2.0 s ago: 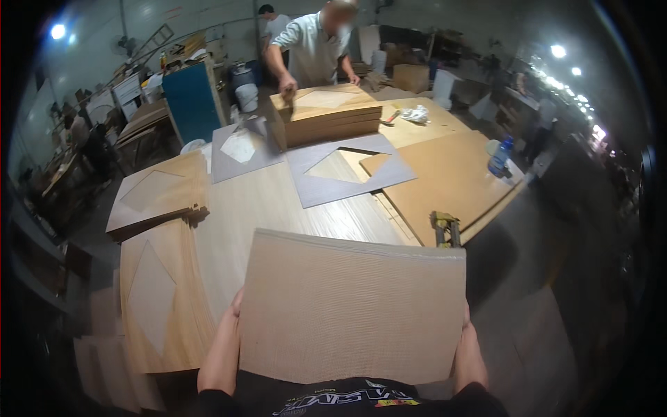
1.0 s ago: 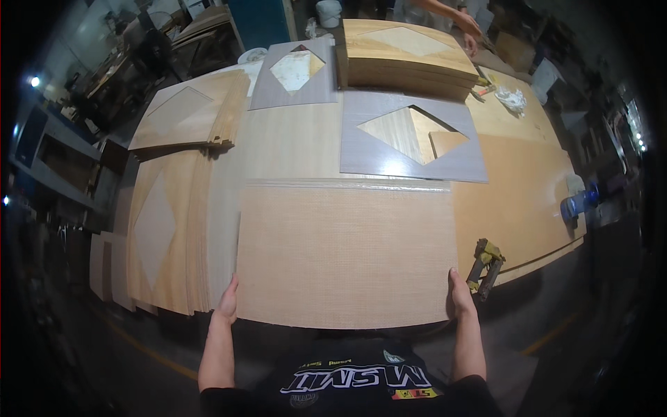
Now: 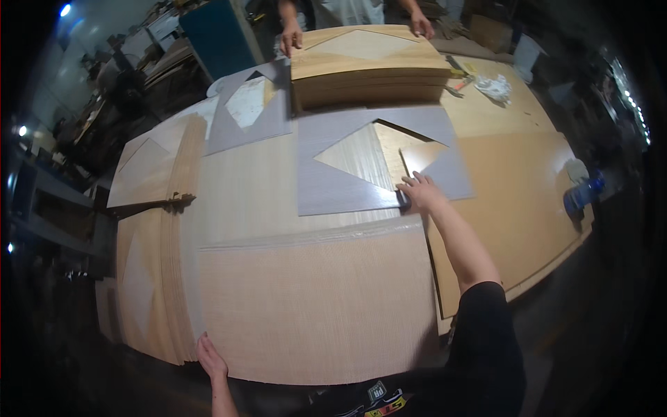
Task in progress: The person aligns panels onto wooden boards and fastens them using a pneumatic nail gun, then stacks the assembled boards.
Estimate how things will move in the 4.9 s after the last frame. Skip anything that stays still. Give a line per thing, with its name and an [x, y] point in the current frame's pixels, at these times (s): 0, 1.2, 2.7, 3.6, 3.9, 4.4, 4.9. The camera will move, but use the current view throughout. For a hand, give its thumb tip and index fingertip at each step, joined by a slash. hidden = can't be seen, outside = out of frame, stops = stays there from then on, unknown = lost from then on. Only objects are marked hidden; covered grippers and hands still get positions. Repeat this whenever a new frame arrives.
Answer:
thin panel with diamond cutout: [379, 158] outside [314, 309] [311, 313] [314, 313] [314, 304] [314, 301]
left hand: [203, 339]/[204, 335] outside [278, 376]/[285, 349] unknown
right hand: [408, 202]/[399, 185] outside [420, 326]/[433, 307] [439, 362]/[441, 351] [440, 356]/[443, 357] [450, 343]/[453, 345] [449, 340]/[452, 338]

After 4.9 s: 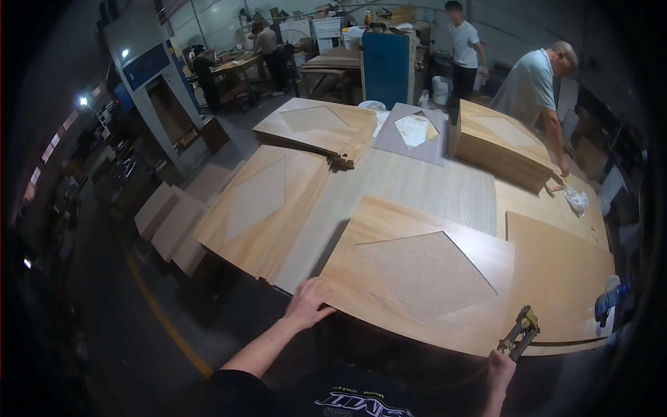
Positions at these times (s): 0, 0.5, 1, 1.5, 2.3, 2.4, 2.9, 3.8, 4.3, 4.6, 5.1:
thin panel with diamond cutout: [427, 273] [420, 275] [423, 278] [440, 292] [507, 306] stops
yellow pneumatic nail gun: [520, 333] [520, 333] [520, 333] [520, 333] [521, 330] [532, 334] [529, 373] [513, 378] [491, 371] [507, 373] [441, 368]
left hand: [334, 310]/[334, 292] [322, 304]/[318, 295] [320, 298]/[314, 283] [308, 286]/[304, 285] [466, 371]/[482, 353] [472, 369]/[487, 353] [473, 367]/[485, 350] [473, 366]/[485, 350] [355, 338]/[341, 310] [409, 372]/[404, 359] [402, 358]/[411, 349]
right hand: [493, 357]/[495, 357] [494, 357]/[493, 361] [490, 357]/[500, 343] [493, 357]/[498, 352] [511, 324]/[523, 322] [526, 334]/[539, 331] [519, 384]/[529, 357] [501, 390]/[510, 363] [489, 389]/[494, 352] [505, 390]/[494, 354] [438, 389]/[427, 356]

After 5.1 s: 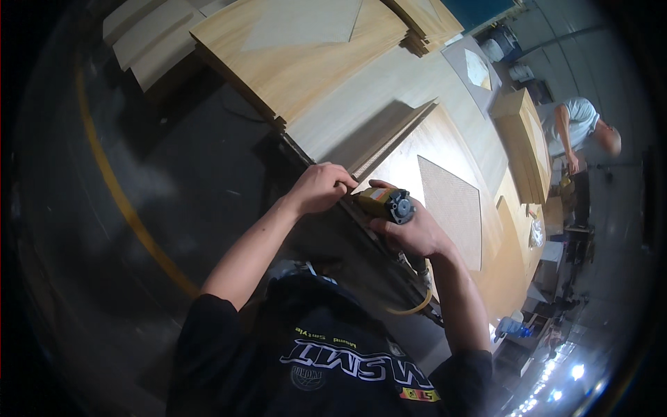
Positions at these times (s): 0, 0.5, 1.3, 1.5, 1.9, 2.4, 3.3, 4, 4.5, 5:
yellow pneumatic nail gun: [385, 206] [380, 199] [489, 272] [506, 283] [515, 261] [513, 249] [495, 128] [464, 104] [464, 104] [510, 255]
left hand: [343, 186]/[353, 183] [339, 179]/[352, 180] [343, 184]/[334, 187] [346, 161]/[338, 159] [354, 115]/[346, 115] [348, 109]/[340, 112] [384, 134]/[378, 134] [394, 137]/[389, 138] [395, 136]/[390, 137] [389, 136]/[385, 135]
right hand: [374, 227]/[373, 191] [370, 219]/[370, 184] [476, 279]/[486, 251] [502, 280]/[505, 266] [511, 255]/[508, 253] [507, 246]/[504, 240] [479, 126]/[470, 121] [448, 100]/[445, 106] [448, 100]/[445, 105] [500, 258]/[512, 244]

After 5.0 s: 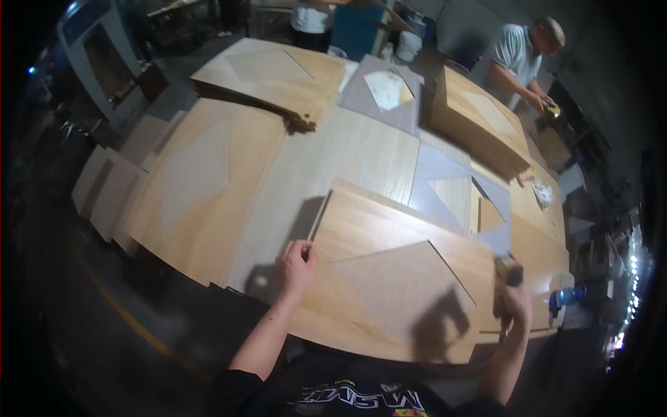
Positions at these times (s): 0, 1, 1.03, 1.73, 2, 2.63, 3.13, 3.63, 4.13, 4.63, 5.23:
thin panel with diamond cutout: [401, 287] [401, 317] [395, 321] [270, 310] [164, 266] [180, 186] [206, 181] stops
thin panel with diamond cutout: hidden hidden hidden [179, 45] [179, 45] [179, 45] [179, 45] [179, 45] [179, 45] [402, 113] [470, 260]
yellow pneumatic nail gun: [508, 275] [490, 315] stops
left hand: [313, 246]/[310, 247] [306, 320]/[292, 305] [303, 325]/[290, 309] [182, 321]/[190, 310] [128, 323]/[129, 312] [158, 253]/[166, 256] [186, 295]/[191, 307] [268, 299]/[270, 287] [299, 234]/[293, 203] [337, 154]/[348, 126] [360, 320]/[378, 299]
right hand: [497, 287]/[507, 259] [467, 354]/[479, 345] [466, 361]/[478, 352] [389, 352]/[383, 334] [253, 281]/[256, 275] [219, 225]/[247, 206] [252, 280]/[259, 268] [326, 379]/[334, 371] [446, 364]/[450, 357] [462, 341]/[466, 333] [504, 308]/[512, 293]

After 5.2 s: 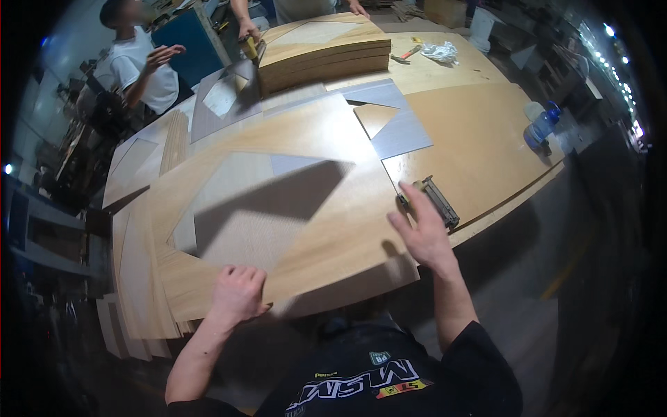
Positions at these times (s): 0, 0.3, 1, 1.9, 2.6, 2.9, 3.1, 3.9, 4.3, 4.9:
thin panel with diamond cutout: [266, 208] [324, 273] [320, 293] [334, 316] [322, 317] [318, 289] [307, 272] [289, 263] [259, 272] [165, 194]
left hand: [266, 301]/[259, 278] [289, 324]/[287, 305] [298, 310]/[294, 288] [307, 312]/[302, 285] [305, 312]/[302, 284] [251, 313]/[238, 299] [223, 320]/[213, 309] [224, 325]/[209, 314] [223, 312]/[210, 303] [235, 200]/[231, 199]
right hand: [397, 215]/[407, 188] [393, 258]/[406, 232] [392, 244]/[405, 222] [403, 278]/[405, 259] [405, 276]/[403, 259] [407, 278]/[405, 260] [403, 281]/[401, 264] [409, 285]/[412, 259] [406, 262]/[418, 239] [365, 253]/[379, 227]

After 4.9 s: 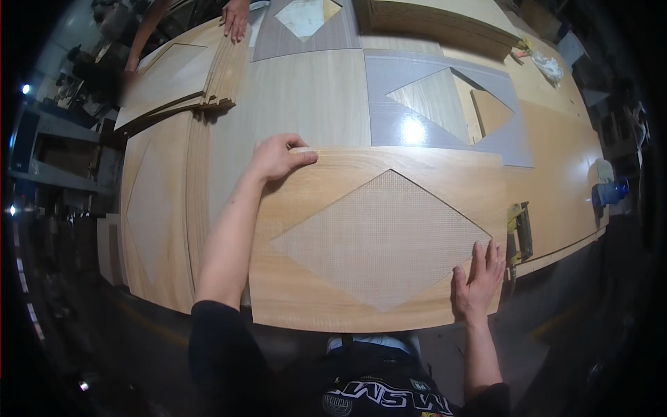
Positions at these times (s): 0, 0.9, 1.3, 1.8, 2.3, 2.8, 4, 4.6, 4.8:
thin panel with diamond cutout: [384, 240] [385, 240] [390, 241] [377, 244] [351, 238] [359, 242] [380, 234] stops
left hand: [315, 156]/[304, 152] [293, 120]/[273, 101] [280, 115]/[259, 98] [268, 151]/[258, 143] [276, 150]/[261, 138] [274, 152]/[256, 141] [255, 164]/[247, 157] [234, 262]/[235, 266] [246, 275]/[237, 275]
right hand: [456, 268]/[478, 244] [454, 274]/[477, 248] [455, 273]/[476, 249] [357, 225]/[362, 178] [310, 198]/[311, 148] [313, 203]/[326, 151] [488, 292]/[493, 284] [479, 297]/[483, 281] [479, 296]/[484, 280]

